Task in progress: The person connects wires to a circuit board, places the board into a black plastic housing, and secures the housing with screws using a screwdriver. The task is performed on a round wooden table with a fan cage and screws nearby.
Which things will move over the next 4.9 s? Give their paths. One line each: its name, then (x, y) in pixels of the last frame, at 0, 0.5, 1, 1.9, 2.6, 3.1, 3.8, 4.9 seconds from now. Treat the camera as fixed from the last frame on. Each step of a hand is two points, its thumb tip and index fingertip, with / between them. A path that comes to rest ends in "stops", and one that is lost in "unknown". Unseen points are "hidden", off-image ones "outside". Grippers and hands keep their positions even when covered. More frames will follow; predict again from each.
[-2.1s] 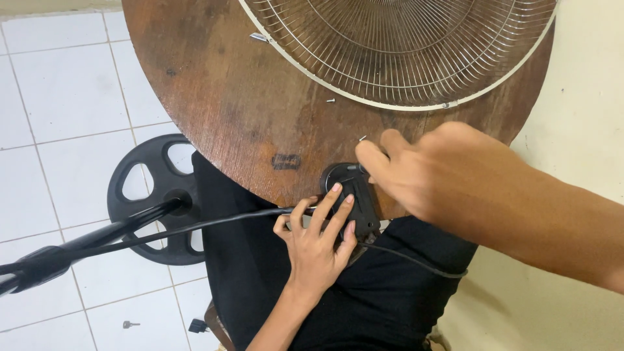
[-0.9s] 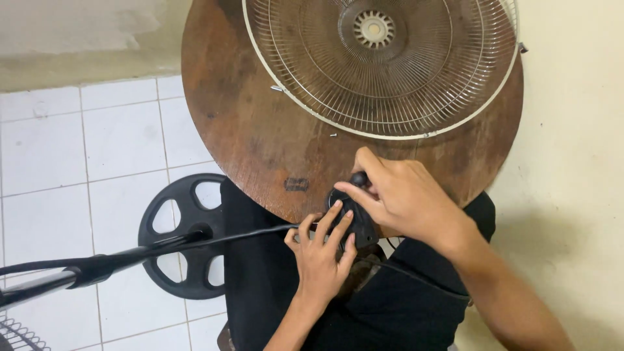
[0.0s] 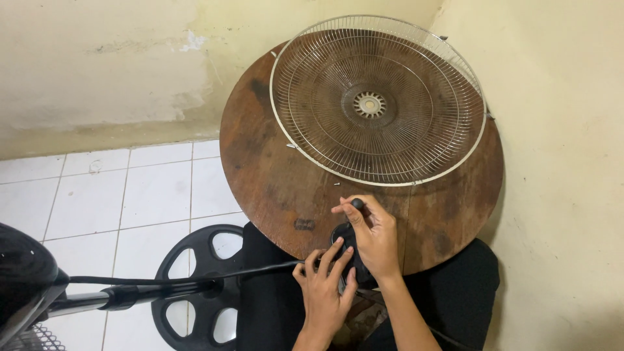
left hand: (353, 274)/(349, 250) (350, 271)/(346, 249) (350, 271)/(345, 249) (348, 263)/(343, 245) (345, 262)/(337, 249) (347, 234)/(335, 216) (341, 225)/(339, 217) (342, 225)/(337, 213)
right hand: (345, 207)/(339, 205) (365, 208)/(344, 210) (359, 208)/(343, 205) (341, 219)/(347, 201) (339, 221)/(355, 210) (348, 227)/(352, 208) (346, 224)/(347, 211) (352, 224)/(353, 211)

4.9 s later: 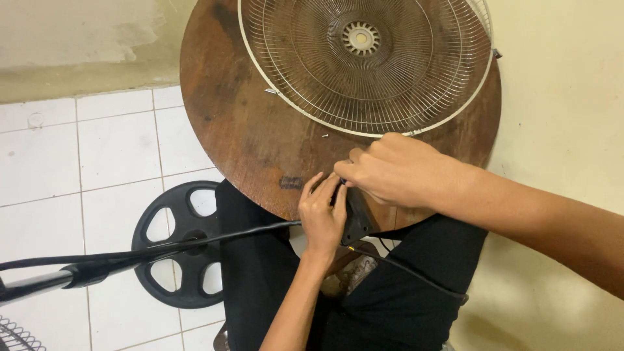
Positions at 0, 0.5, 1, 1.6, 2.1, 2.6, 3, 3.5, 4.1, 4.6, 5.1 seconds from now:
left hand: (344, 185)/(339, 172) (343, 185)/(340, 178) (343, 184)/(337, 180) (342, 189)/(336, 185) stops
right hand: (357, 183)/(358, 169) (360, 190)/(361, 162) (350, 183)/(355, 166) (359, 182)/(353, 167) (346, 185)/(354, 170) (358, 183)/(350, 174) (358, 190)/(340, 173) (359, 189)/(339, 174) (345, 187)/(346, 168) (350, 182)/(341, 171) (344, 192)/(335, 169)

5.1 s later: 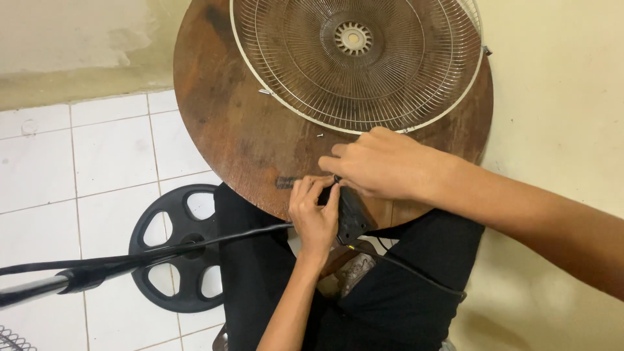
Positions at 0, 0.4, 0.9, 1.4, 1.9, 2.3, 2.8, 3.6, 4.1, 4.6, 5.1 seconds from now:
black-handled screwdriver: (338, 178) hidden hidden hidden hidden hidden (392, 180) (384, 167) (382, 159) stops
black plastic housing: (350, 214) (348, 216) (348, 214) (345, 226) (347, 216) (345, 217) (343, 211) (336, 206) stops
small silver screw: (320, 136) (320, 136) (320, 136) (320, 136) (320, 136) (320, 136) (320, 136) (320, 136) (320, 136) (313, 143) (334, 167)
left hand: (337, 186)/(332, 182) (335, 187)/(330, 184) (336, 185)/(327, 183) (334, 189)/(330, 183) (336, 188)/(330, 183) (334, 188)/(329, 183) (329, 180)/(325, 179) (348, 239)/(317, 194) stops
right hand: (343, 189)/(334, 166) (338, 178)/(343, 168) (350, 185)/(335, 169) (339, 188)/(344, 167) (343, 186)/(349, 172) (337, 187)/(346, 172) (402, 183)/(406, 179) (388, 184)/(395, 169) (347, 169)/(345, 152) (326, 157)/(316, 144) (340, 173)/(335, 162)

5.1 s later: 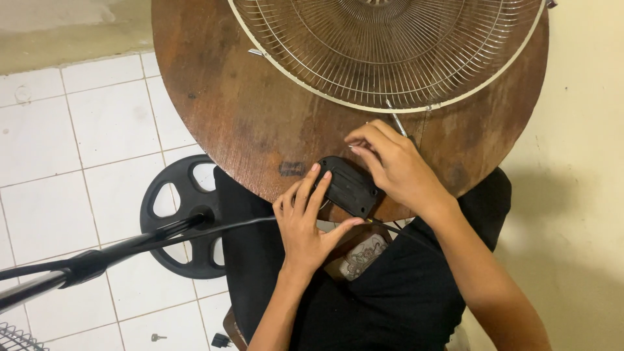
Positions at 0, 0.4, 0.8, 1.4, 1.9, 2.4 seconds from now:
black-handled screwdriver: (401, 128) (401, 128) (401, 128) (401, 128) (444, 171) (430, 203)
small silver screw: (350, 145) (382, 194) (375, 192) (377, 190) (377, 190) hidden
left hand: (362, 222)/(327, 175) (359, 223)/(326, 174) (359, 223)/(326, 174) (363, 221)/(329, 173) (375, 211)/(359, 171) (368, 209)/(356, 171)
right hand: (357, 152)/(351, 139) (388, 199)/(389, 184) (379, 197)/(380, 185) (409, 179)/(428, 157) (463, 193)/(461, 179) (448, 213)/(450, 200)

